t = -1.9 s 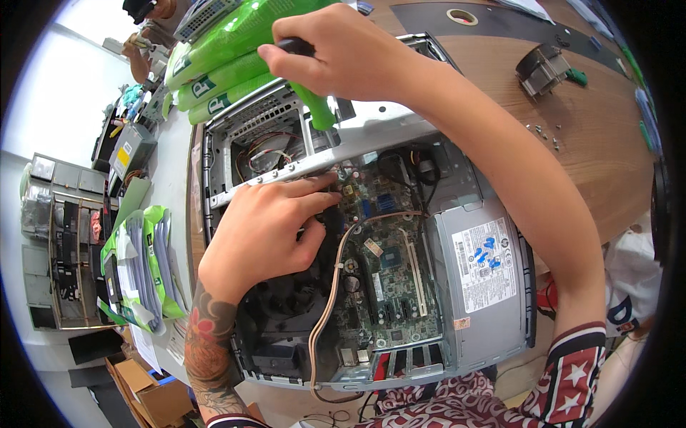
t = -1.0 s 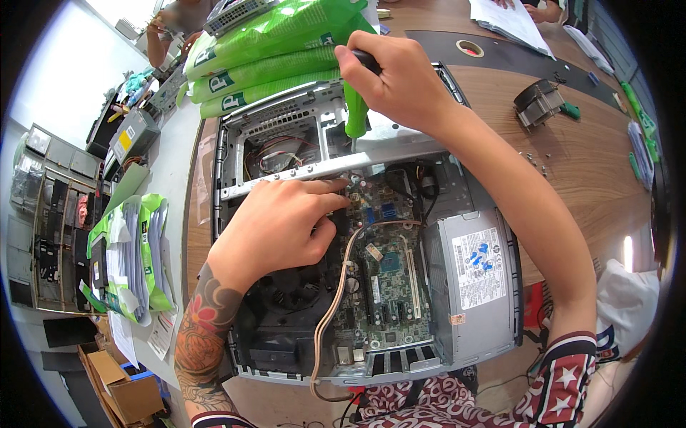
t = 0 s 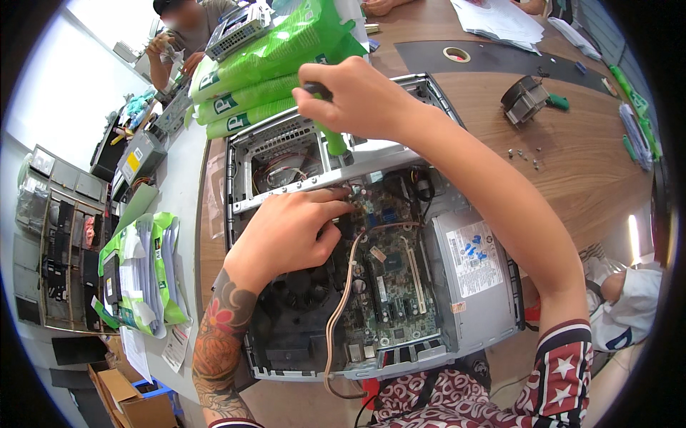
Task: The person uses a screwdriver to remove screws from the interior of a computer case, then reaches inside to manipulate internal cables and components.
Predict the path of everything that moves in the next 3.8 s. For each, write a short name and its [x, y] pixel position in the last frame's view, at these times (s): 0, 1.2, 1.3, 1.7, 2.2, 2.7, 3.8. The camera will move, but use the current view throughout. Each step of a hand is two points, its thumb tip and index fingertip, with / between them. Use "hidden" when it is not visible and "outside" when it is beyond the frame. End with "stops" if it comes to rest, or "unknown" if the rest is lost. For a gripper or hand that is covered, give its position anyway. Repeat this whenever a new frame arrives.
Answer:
green-handled screwdriver: [336, 142] [336, 143] [340, 143] [317, 110] [313, 112] [307, 106] [314, 106]
left hand: [326, 227]/[346, 210] [328, 143]/[328, 116] [330, 147]/[331, 123] [336, 146]/[331, 130] [327, 154]/[327, 132] [340, 181]/[325, 141] [317, 215]/[343, 202]
right hand: [298, 99]/[313, 95] [311, 112]/[320, 106] [306, 114]/[316, 107] [297, 123]/[317, 102] [293, 126]/[316, 101] [300, 120]/[314, 92] [308, 114]/[320, 104]

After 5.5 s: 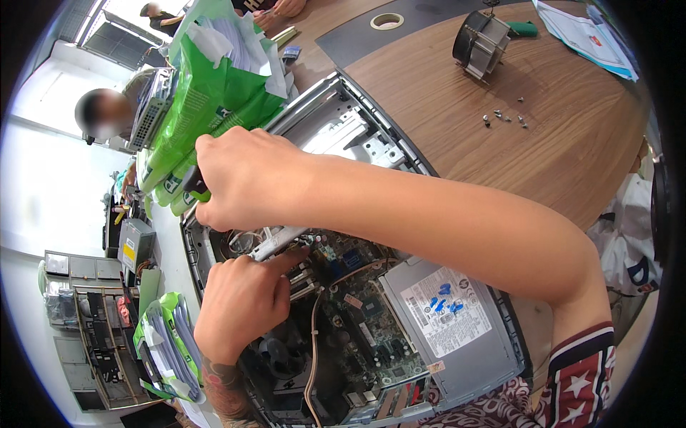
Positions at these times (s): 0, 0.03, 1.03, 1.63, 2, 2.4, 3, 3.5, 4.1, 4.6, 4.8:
green-handled screwdriver: [199, 190] [205, 187] [217, 174] hidden hidden hidden hidden hidden [277, 204] [258, 171] [249, 166]
left hand: [277, 280]/[305, 249] [275, 282]/[303, 251] [288, 267]/[308, 248] [284, 269]/[305, 249] [283, 270]/[304, 250] [284, 270]/[305, 250] [285, 268]/[306, 248] [284, 268]/[306, 249] [289, 266]/[310, 246] stops
right hand: [214, 206]/[233, 175] [215, 209]/[231, 176] [217, 190]/[235, 160] [215, 196]/[228, 161] [219, 202]/[225, 165] [217, 191]/[231, 160] [222, 191]/[230, 159] [214, 198]/[224, 166] [216, 174]/[226, 156] [240, 180]/[234, 149] [232, 167]/[220, 141]

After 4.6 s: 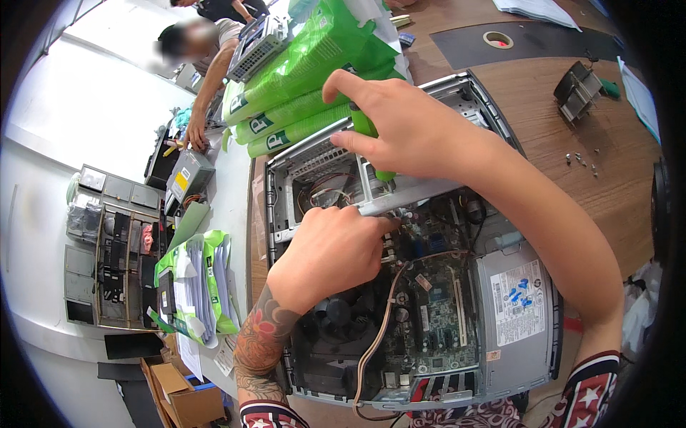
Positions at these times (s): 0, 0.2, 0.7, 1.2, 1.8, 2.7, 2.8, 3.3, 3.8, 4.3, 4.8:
green-handled screwdriver: [370, 134] [364, 126] [347, 104] [326, 80] hidden hidden hidden hidden hidden [337, 119] [325, 127]
right hand: [350, 136]/[347, 105] [346, 121]/[339, 91] [331, 131]/[324, 91] [324, 111]/[332, 70] [329, 142]/[323, 101] [321, 127]/[332, 101] [319, 127]/[330, 101] [325, 130]/[336, 103] [336, 127]/[346, 103] [338, 137]/[345, 114] [318, 155]/[323, 117]

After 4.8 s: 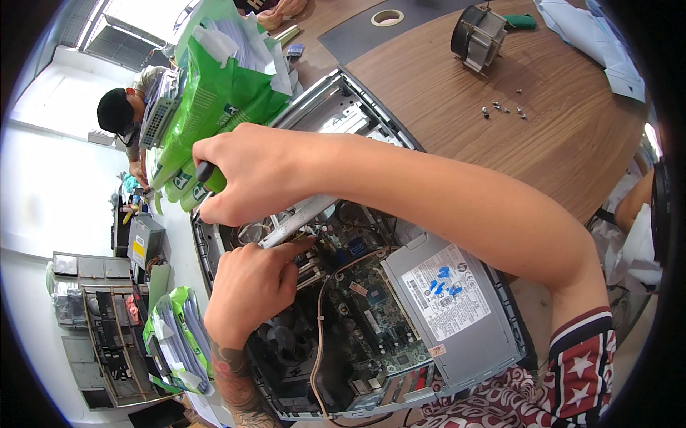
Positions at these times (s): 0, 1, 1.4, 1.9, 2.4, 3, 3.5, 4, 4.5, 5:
green-handled screwdriver: [213, 180] [442, 85] [426, 104] [405, 110] [395, 121] [415, 116] [424, 112] [425, 112] [423, 117] [422, 123]
left hand: [282, 271]/[306, 244] [262, 249]/[265, 219] [298, 281]/[312, 239] [300, 277]/[307, 235] [299, 273]/[302, 234] [316, 271]/[309, 233] [314, 257]/[310, 242] [312, 264]/[314, 240] [313, 258]/[308, 244] [309, 255]/[303, 242]
right hand: [211, 209]/[214, 168] [465, 6]/[453, 26] [444, 19]/[432, 41] [428, 26]/[416, 44] [412, 43]/[407, 58] [424, 40]/[422, 64] stops

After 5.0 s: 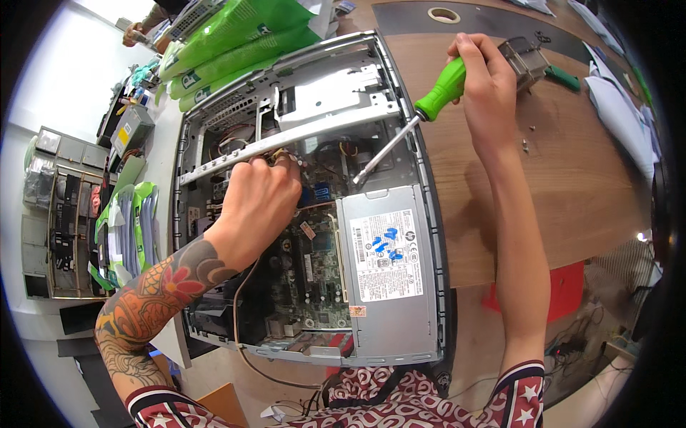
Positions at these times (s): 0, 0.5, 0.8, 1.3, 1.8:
green-handled screwdriver: [429, 106] [421, 107] [418, 106] [425, 110] [447, 104]

